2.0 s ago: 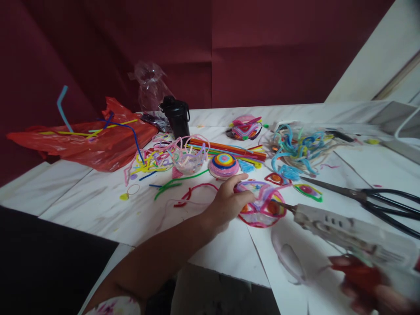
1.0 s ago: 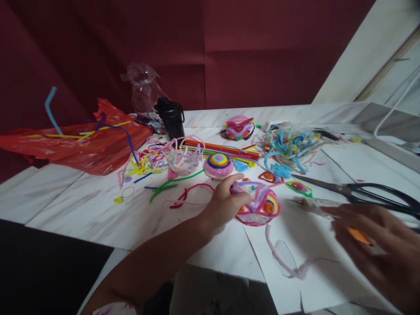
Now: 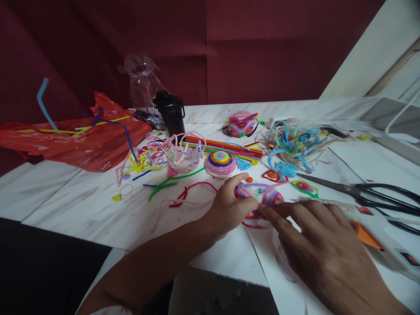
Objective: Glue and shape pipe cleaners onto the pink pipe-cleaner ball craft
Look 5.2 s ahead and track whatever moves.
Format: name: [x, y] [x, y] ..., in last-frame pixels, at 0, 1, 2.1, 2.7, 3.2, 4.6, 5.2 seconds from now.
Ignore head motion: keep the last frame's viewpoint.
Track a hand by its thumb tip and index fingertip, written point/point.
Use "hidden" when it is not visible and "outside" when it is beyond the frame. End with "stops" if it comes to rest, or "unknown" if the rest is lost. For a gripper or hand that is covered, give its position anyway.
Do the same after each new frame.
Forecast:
left hand: [256, 203]/[248, 176] [255, 201]/[247, 174] [255, 199]/[247, 174] [257, 200]/[247, 174] [247, 189]/[249, 173] [254, 194]/[243, 164] [263, 210]/[248, 170]
right hand: [285, 227]/[263, 209] [271, 199]/[273, 197] [264, 201]/[268, 193] [262, 200]/[268, 191] [264, 201]/[268, 183] [267, 210]/[262, 181] [264, 213]/[261, 183]

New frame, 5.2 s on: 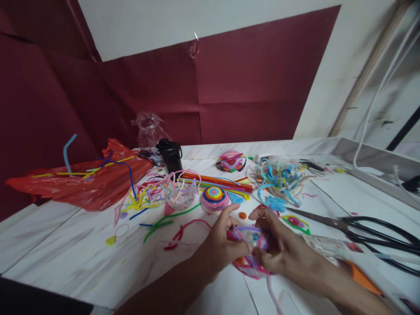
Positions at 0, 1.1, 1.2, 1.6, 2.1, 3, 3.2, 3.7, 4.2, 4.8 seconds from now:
pink pipe-cleaner ball craft with orange eyes: [251, 250] [253, 247] [253, 248] [252, 247] [254, 247] [252, 244] [252, 243] [253, 243] [251, 242] [261, 263]
left hand: [252, 250]/[239, 207] [248, 248]/[237, 204] [249, 248]/[237, 205] [250, 250]/[237, 205] [251, 247]/[237, 205] [240, 226]/[237, 205] [246, 229]/[237, 205] [254, 239]/[235, 203] [249, 237]/[233, 201] [257, 250]/[242, 212]
right hand: [255, 254]/[250, 222] [252, 249]/[252, 219] [252, 249]/[251, 219] [250, 245]/[249, 221] [254, 237]/[252, 219] [269, 239]/[259, 217] [288, 244]/[277, 222] [288, 249]/[280, 230] [272, 254]/[262, 225] [286, 272]/[274, 241]

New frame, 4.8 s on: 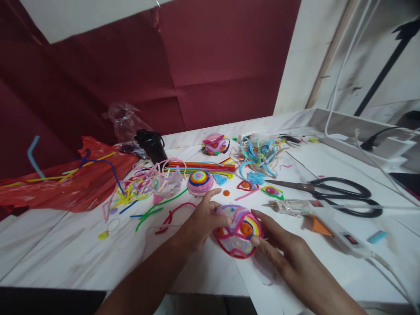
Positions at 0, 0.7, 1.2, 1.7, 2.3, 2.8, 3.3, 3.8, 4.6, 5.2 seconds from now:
pink pipe-cleaner ball craft with orange eyes: [237, 231] [239, 231] [240, 234] [241, 235] [246, 234] [254, 235] [253, 237] [245, 235] [237, 236] [236, 237]
left hand: [232, 221]/[222, 191] [236, 221]/[221, 189] [238, 226]/[222, 191] [240, 228]/[223, 191] [246, 229]/[224, 190] [262, 231]/[232, 188] [256, 228]/[229, 193] [244, 225]/[225, 193] [231, 222]/[219, 199] [225, 221]/[219, 201]
right hand: [255, 234]/[250, 211] [257, 233]/[249, 210] [258, 238]/[251, 212] [261, 236]/[252, 212] [264, 237]/[253, 212] [272, 240]/[259, 210] [272, 235]/[257, 210] [262, 237]/[252, 210] [254, 238]/[248, 212] [254, 234]/[249, 212]

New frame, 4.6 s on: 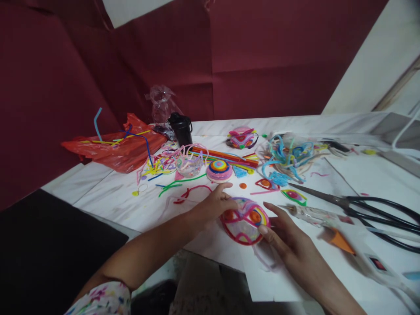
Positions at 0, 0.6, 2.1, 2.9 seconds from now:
left hand: [242, 207]/[235, 186] [236, 205]/[234, 188] [232, 209]/[227, 183] [226, 196]/[223, 176]
right hand: [261, 225]/[261, 204] [261, 222]/[261, 205] [350, 175]/[354, 186] [281, 150]/[285, 159]

